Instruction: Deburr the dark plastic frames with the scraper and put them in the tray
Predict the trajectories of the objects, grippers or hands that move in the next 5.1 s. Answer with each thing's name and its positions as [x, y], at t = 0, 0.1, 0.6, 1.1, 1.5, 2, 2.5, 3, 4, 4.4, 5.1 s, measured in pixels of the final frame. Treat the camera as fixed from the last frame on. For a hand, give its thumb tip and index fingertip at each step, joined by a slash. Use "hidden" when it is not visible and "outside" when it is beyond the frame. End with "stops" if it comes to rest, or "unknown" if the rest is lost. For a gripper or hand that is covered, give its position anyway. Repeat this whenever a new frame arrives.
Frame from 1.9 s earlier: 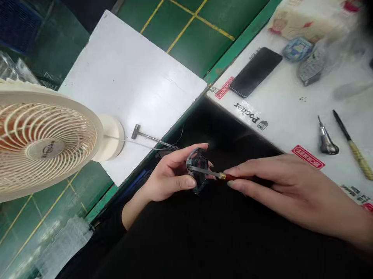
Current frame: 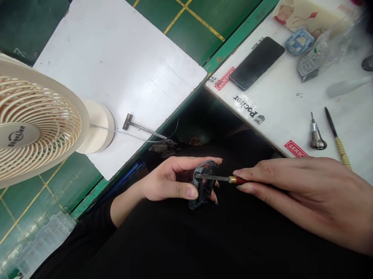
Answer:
dark plastic car body frame: [202, 184] [202, 184] [202, 185] [202, 178] [201, 175] [202, 176] [201, 168] [197, 161] [196, 165] [200, 178] [199, 171]
red-handled flat scraper: [238, 181] [238, 181] [235, 185] [232, 184] [232, 182] [231, 182] [231, 173] [229, 170] [226, 173] [231, 178] [230, 177]
left hand: [199, 199]/[221, 160] [199, 201]/[221, 161] [199, 201]/[218, 160] [202, 194]/[216, 154] [203, 191]/[212, 149] [203, 192]/[213, 150] [201, 185]/[215, 140] [200, 180]/[206, 134] [198, 182]/[205, 138] [197, 193]/[214, 150] [203, 190]/[209, 143]
right hand: [246, 183]/[230, 182] [246, 184]/[231, 182] [243, 188]/[230, 184] [237, 188]/[222, 185] [235, 187]/[219, 184] [235, 186]/[221, 183] [232, 175]/[217, 171] [231, 173]/[216, 170] [229, 176]/[213, 174] [230, 182]/[214, 181] [228, 181]/[215, 178]

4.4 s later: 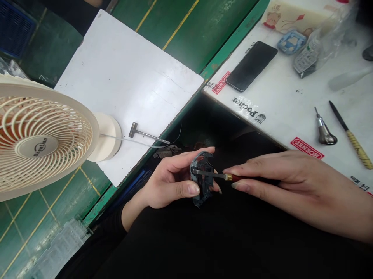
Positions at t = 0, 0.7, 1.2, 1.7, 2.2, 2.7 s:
dark plastic car body frame: [202, 178] [201, 171] [200, 171] [201, 171] [188, 160] [164, 148]
red-handled flat scraper: [233, 177] [233, 177] [232, 176] [234, 176] [236, 165] [207, 158]
left hand: [200, 193]/[214, 150] [206, 190]/[209, 144] [206, 190]/[207, 144] [205, 192]/[208, 146] [193, 178]/[190, 132] [184, 168]/[159, 120]
right hand: [233, 182]/[217, 181] [231, 181]/[218, 179] [232, 180]/[219, 177] [232, 181]/[220, 178] [240, 171]/[224, 168] [233, 167]/[205, 153]

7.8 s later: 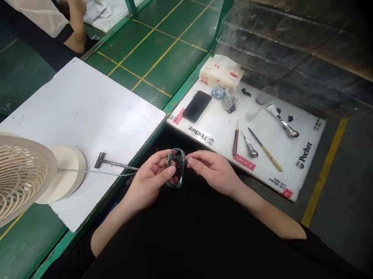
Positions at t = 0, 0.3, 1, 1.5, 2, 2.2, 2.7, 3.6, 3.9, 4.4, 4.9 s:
dark plastic car body frame: [176, 168] [175, 173] [179, 173] [174, 172] [176, 176] [177, 178] [171, 174] stops
left hand: [176, 167]/[177, 153] [176, 176]/[176, 158] [178, 173]/[177, 157] [173, 168]/[176, 157] [178, 175]/[178, 161] [180, 179]/[179, 163] [172, 171]/[174, 158] [170, 172]/[173, 159] [173, 178]/[171, 159] [172, 180]/[169, 158] [170, 176]/[168, 158]
right hand: [187, 160]/[185, 163] [179, 164]/[182, 169] [185, 155]/[191, 169] [181, 173]/[180, 179] [178, 182]/[180, 184] [178, 184]/[181, 186] [183, 170]/[178, 176] [174, 172]/[175, 169] [175, 172]/[185, 179] [174, 173]/[181, 175] [173, 181]/[181, 176]

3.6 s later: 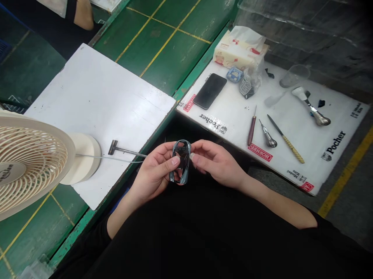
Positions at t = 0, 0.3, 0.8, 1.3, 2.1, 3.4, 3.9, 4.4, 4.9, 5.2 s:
dark plastic car body frame: [181, 162] [182, 162] [181, 159] [180, 160] [177, 161] [186, 157] [187, 161] [187, 155] stops
left hand: [182, 157]/[184, 146] [184, 164]/[182, 146] [184, 165]/[180, 144] [182, 162]/[179, 144] [177, 156]/[180, 144] [180, 162]/[178, 151] [184, 160]/[184, 156] [182, 159]/[181, 149] [181, 152]/[180, 149] [181, 154]/[182, 151]
right hand: [187, 157]/[186, 155] [187, 157]/[196, 165] [186, 158]/[192, 161] [185, 167]/[192, 162] [181, 163]/[188, 161] [193, 151]/[193, 152] [192, 147]/[194, 149] [194, 144]/[198, 150] [192, 148]/[196, 152] [193, 145]/[196, 150]

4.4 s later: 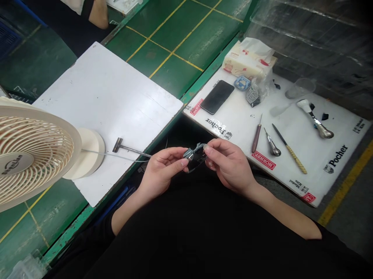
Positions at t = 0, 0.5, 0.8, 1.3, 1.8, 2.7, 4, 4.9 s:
dark plastic car body frame: [195, 157] [193, 161] [193, 159] [196, 156] [195, 159] [197, 180] [201, 186] [201, 186]
left hand: [190, 161]/[188, 151] [189, 154]/[187, 151] [189, 155]/[190, 152] [188, 160]/[190, 149] [194, 170]/[191, 154] [196, 211]/[178, 182] [192, 211]/[186, 179] [190, 192]/[182, 175]
right hand: [204, 147]/[206, 153] [202, 150]/[204, 155] [203, 147]/[204, 153] [205, 146]/[206, 153] [206, 159]/[206, 161] [207, 187]/[208, 199] [211, 188]/[212, 203] [211, 190]/[211, 201]

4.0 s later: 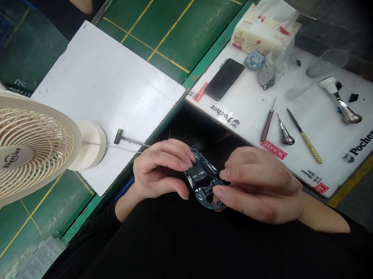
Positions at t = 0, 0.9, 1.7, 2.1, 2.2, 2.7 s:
dark plastic car body frame: [204, 178] [205, 178] [192, 140] [171, 138] [170, 140] [151, 147]
short pointed tool with shiny bulb handle: [286, 133] [286, 133] [286, 133] [286, 133] [287, 127] [279, 116]
left hand: [195, 205]/[187, 171] [192, 185]/[183, 167] [196, 149]/[189, 128] [165, 134]/[173, 130] [161, 138]/[171, 131] [136, 157]/[160, 128]
right hand: [215, 181]/[216, 197] [215, 182]/[216, 194] [205, 140]/[201, 149] [278, 121]/[272, 124] [281, 123]/[276, 127] [270, 123]/[272, 120]

